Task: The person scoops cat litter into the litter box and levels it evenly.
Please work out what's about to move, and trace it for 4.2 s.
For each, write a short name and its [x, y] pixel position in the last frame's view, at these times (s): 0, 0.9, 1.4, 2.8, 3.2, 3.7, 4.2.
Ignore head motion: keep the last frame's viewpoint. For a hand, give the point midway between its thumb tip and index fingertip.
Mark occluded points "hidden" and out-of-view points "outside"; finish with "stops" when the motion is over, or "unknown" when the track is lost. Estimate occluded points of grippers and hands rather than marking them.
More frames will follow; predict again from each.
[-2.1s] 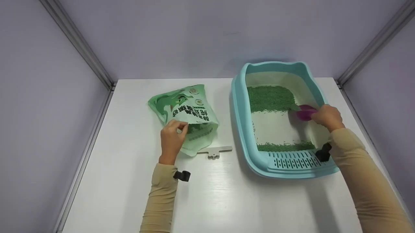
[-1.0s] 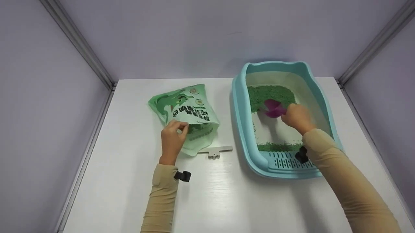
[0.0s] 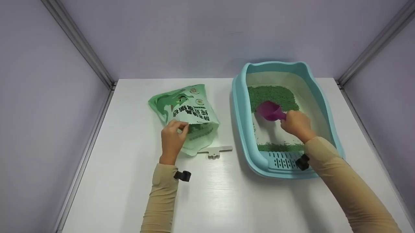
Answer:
magenta plastic scoop: [272, 113] [276, 121] [279, 123] [284, 126] [283, 125] [276, 125] [267, 127]
right hand: [286, 122] [289, 131] [293, 136] [301, 142] [301, 143] [296, 144] [288, 145]

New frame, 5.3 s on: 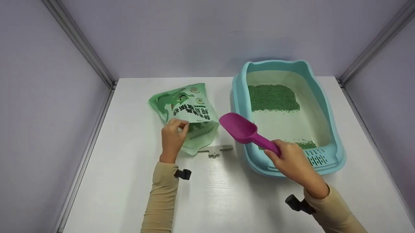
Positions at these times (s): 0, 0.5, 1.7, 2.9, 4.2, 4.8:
magenta plastic scoop: [245, 132] [235, 139] [219, 146] [208, 144] [202, 140] [199, 134]
right hand: [266, 148] [256, 154] [239, 158] [226, 154] [215, 148] [209, 143]

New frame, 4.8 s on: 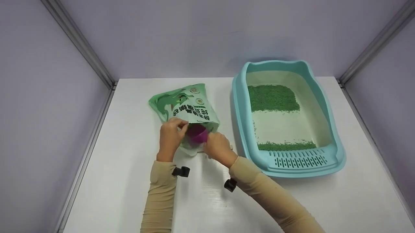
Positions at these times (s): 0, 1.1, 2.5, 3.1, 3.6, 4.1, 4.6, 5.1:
magenta plastic scoop: [199, 135] [198, 132] [199, 135] [200, 138] [203, 140] [203, 141] [204, 143] [206, 145]
right hand: [209, 143] [204, 139] [207, 146] [208, 150] [213, 154] [213, 155] [216, 158] [219, 162]

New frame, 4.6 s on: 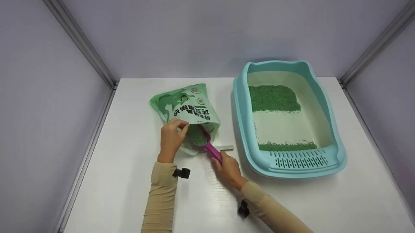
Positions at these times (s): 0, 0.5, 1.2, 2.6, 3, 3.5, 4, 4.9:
magenta plastic scoop: [205, 143] [206, 145] [209, 148] [215, 151] [217, 150] [221, 147] [228, 142] [242, 134]
right hand: [216, 158] [219, 162] [224, 166] [235, 170] [239, 169] [244, 169] [251, 164] [263, 158]

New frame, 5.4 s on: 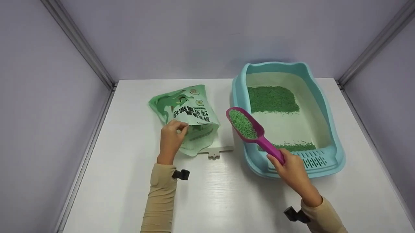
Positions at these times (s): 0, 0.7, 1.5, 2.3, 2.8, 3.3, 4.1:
magenta plastic scoop: [252, 131] [262, 127] [270, 125] [275, 123] [273, 126] [271, 127] [269, 128]
right hand: [271, 156] [280, 153] [287, 150] [290, 146] [288, 145] [286, 143] [283, 138]

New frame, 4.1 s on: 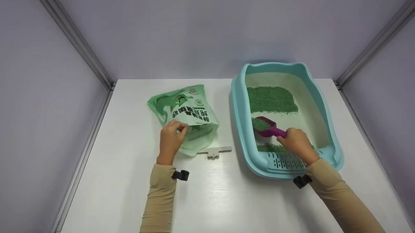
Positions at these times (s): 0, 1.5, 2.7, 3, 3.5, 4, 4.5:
magenta plastic scoop: [268, 128] [271, 122] [297, 121] [303, 121] [311, 118] [311, 121] [309, 123]
right hand: [282, 138] [282, 129] [306, 127] [313, 127] [319, 123] [321, 126] [319, 131]

